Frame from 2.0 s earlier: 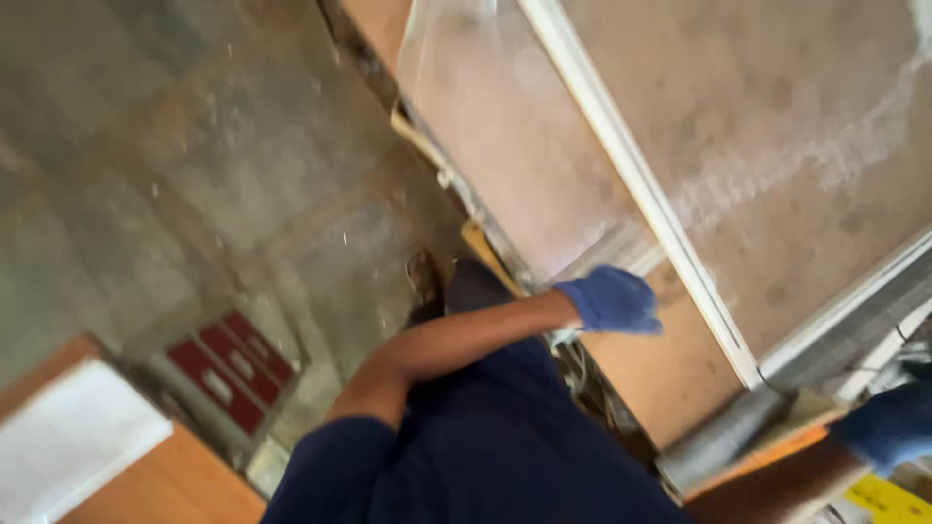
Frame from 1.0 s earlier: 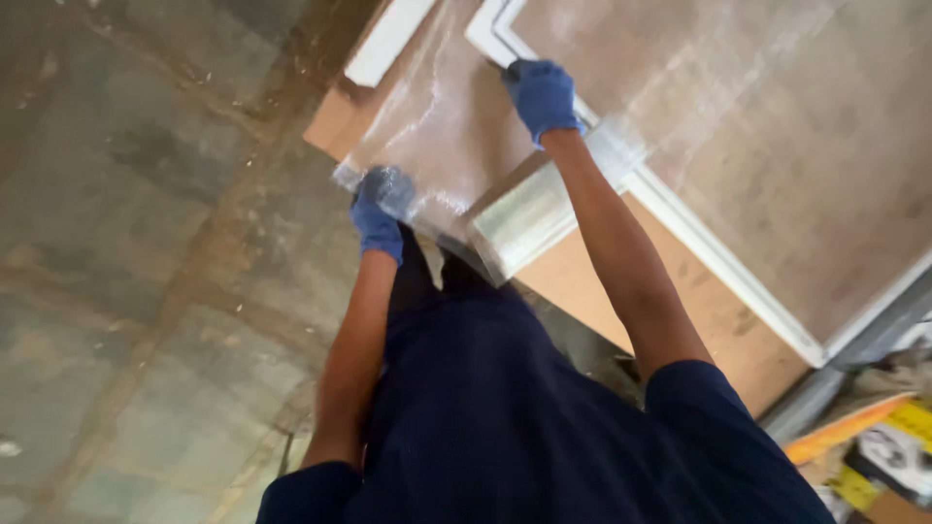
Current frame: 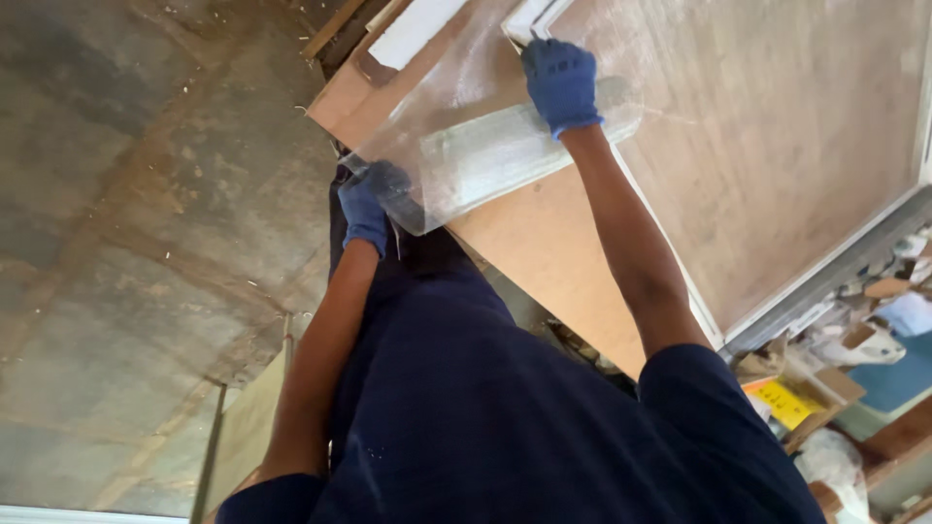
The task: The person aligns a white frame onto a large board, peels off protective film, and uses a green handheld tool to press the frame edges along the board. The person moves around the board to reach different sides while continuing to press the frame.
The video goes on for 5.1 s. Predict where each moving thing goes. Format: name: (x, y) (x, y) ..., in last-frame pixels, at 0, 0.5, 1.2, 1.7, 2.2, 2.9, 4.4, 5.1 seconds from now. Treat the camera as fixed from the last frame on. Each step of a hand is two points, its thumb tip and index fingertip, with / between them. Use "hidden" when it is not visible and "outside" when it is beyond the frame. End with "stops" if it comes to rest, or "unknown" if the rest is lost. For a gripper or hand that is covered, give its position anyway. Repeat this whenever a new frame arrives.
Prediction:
wide curled mesh offcut: (481, 160) (467, 144) (457, 136) (478, 139) (429, 151) (444, 135) (466, 140) outside
long narrow mesh strip: (459, 61) (459, 61) (459, 61) (459, 61) (459, 61) (481, 41) (766, 114) (766, 114)
small cutter blade: (517, 45) (504, 25) (488, 13) (539, 15) (511, 57) (510, 54) hidden (449, 81)
left hand: (381, 155)/(385, 151) (371, 162)/(377, 162) (357, 163)/(359, 159) (370, 153)/(374, 151) (328, 189)/(323, 179) (499, 24)/(472, 47) (439, 152)/(451, 103) outside
right hand: (525, 53)/(532, 56) (508, 24)/(515, 29) (485, 12)/(494, 14) (552, 23)/(545, 14) (503, 60)/(510, 63) (516, 62)/(515, 58) (567, 115)/(559, 96) (460, 105)/(461, 95)

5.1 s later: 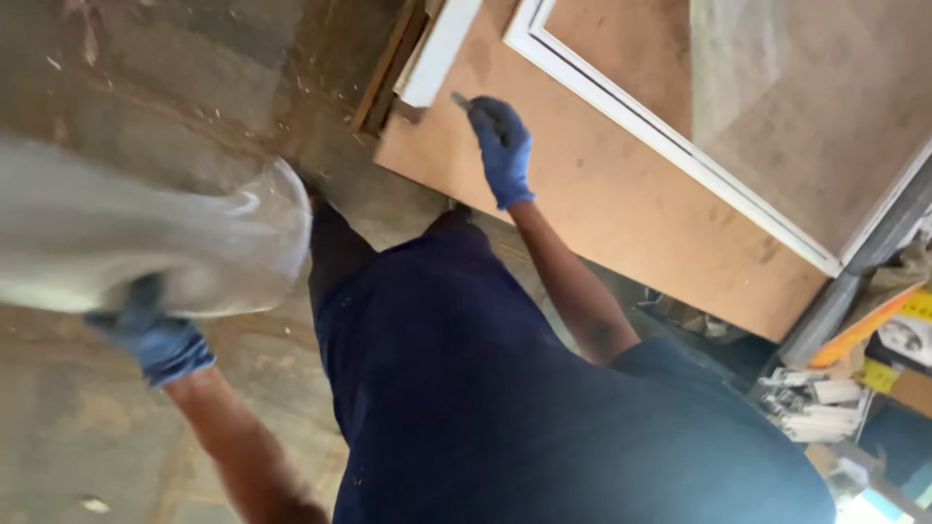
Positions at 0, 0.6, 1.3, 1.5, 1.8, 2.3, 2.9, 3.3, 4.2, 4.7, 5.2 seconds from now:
wide curled mesh offcut: (160, 240) outside outside outside outside outside outside hidden hidden hidden hidden
small cutter blade: (463, 102) outside outside outside outside outside outside outside outside (471, 28) (467, 73)
right hand: (478, 117)/(477, 109) (381, 90)/(387, 92) outside outside outside outside outside outside outside (471, 16)/(473, 4) outside

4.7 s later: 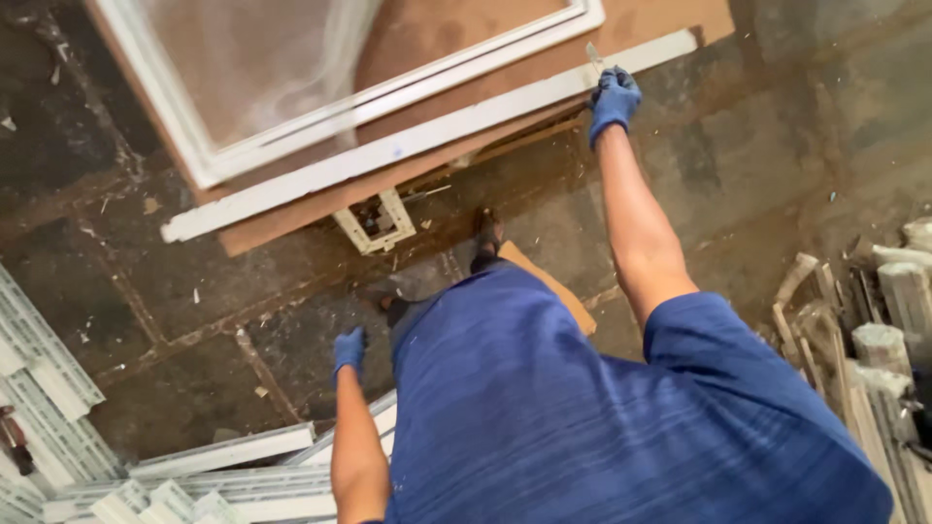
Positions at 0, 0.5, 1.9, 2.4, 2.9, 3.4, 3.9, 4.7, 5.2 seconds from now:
small cutter blade: (596, 60) (603, 42) (603, 42) (603, 42) (603, 42) (603, 42) (603, 42) hidden hidden
left hand: (366, 314)/(372, 321) (433, 241)/(430, 237) (498, 63)/(474, 58) (519, 57)/(481, 44) outside outside outside outside outside
right hand: (605, 60)/(604, 64) (521, 199)/(520, 200) (704, 137)/(703, 155) (734, 50)/(723, 54) (814, 88)/(805, 110) outside/(808, 2) outside outside outside

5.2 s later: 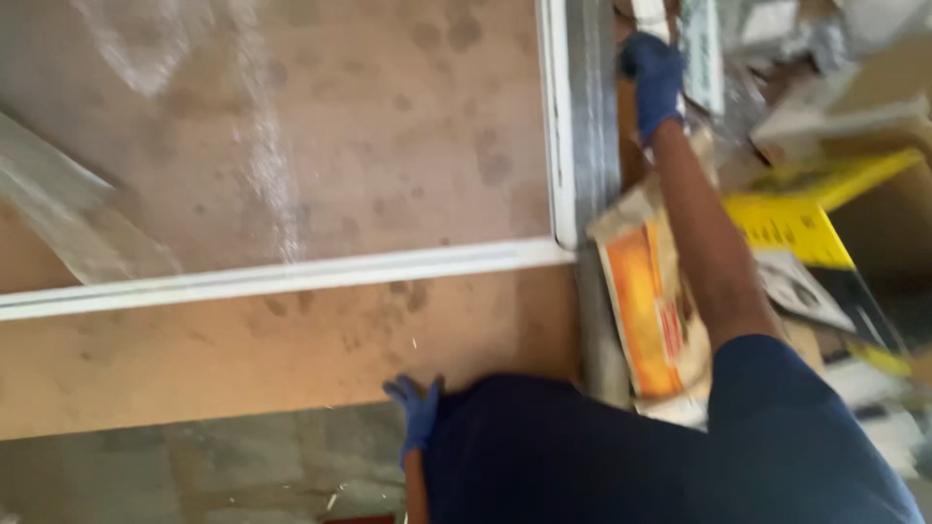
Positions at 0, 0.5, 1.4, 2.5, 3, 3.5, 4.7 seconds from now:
green spline roller tool: hidden outside outside (498, 343) (583, 345) (583, 206) (596, 250)
left hand: (447, 367)/(394, 361) (412, 362)/(388, 361) (415, 369)/(395, 373) (474, 318)/(487, 326) (558, 312)/(569, 331) (602, 259)/(599, 250) (596, 280)/(592, 276)
right hand: (634, 25)/(624, 42) outside outside (532, 352)/(514, 324) (588, 337)/(539, 317) (571, 221)/(553, 204) (578, 244)/(582, 235)

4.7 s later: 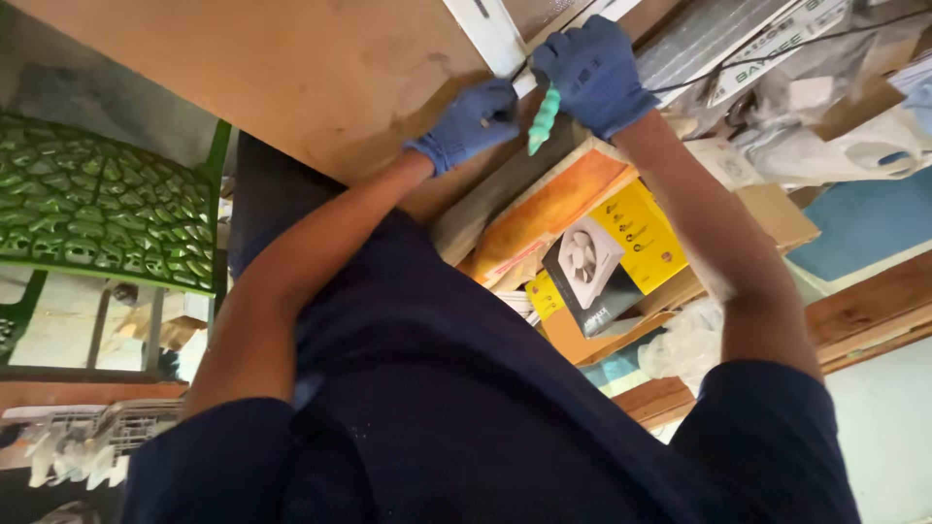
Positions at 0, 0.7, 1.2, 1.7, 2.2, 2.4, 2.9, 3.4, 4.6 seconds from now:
green spline roller tool: (548, 105) (585, 100) (598, 122) (636, 67) (575, 45) (572, 49) (571, 57) (547, 36) (563, 25)
black rubber spline cord: (521, 68) (525, 78) (539, 116) (540, 105) stops
left hand: (511, 129)/(508, 118) (493, 11)/(476, 3) (510, 33)/(494, 58) (503, 35)/(488, 57) (508, 35)/(493, 62) (509, 38)/(493, 63) (512, 42)/(498, 71) (499, 17)/(485, 36) outside/(479, 38)
right hand: (540, 76)/(554, 73) (550, 94)/(555, 75) (562, 133)/(569, 112) (588, 63)/(597, 43) (533, 50)/(541, 39) (533, 54)/(542, 47) (535, 57)/(542, 48) (519, 47)/(531, 49) (525, 37)/(539, 37)

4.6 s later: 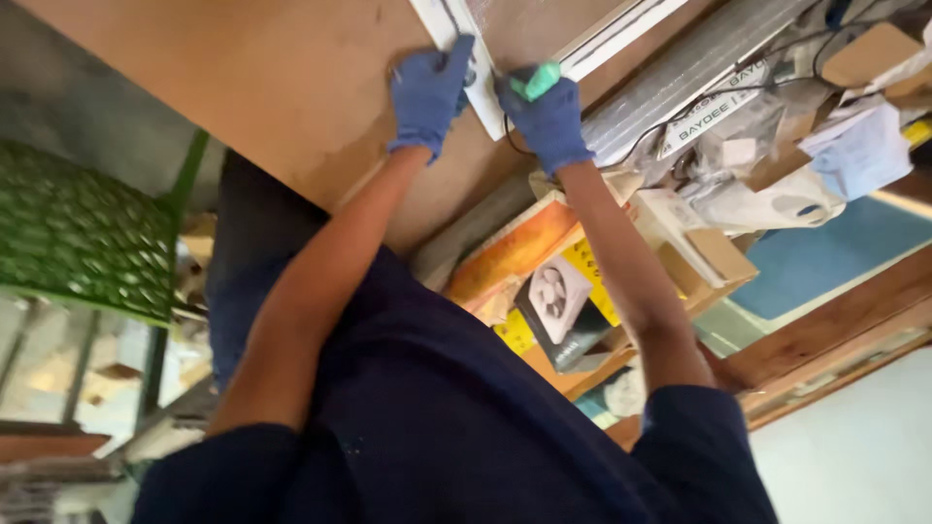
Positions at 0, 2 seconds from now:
left hand: (470, 48)/(460, 89) (532, 38)/(517, 14)

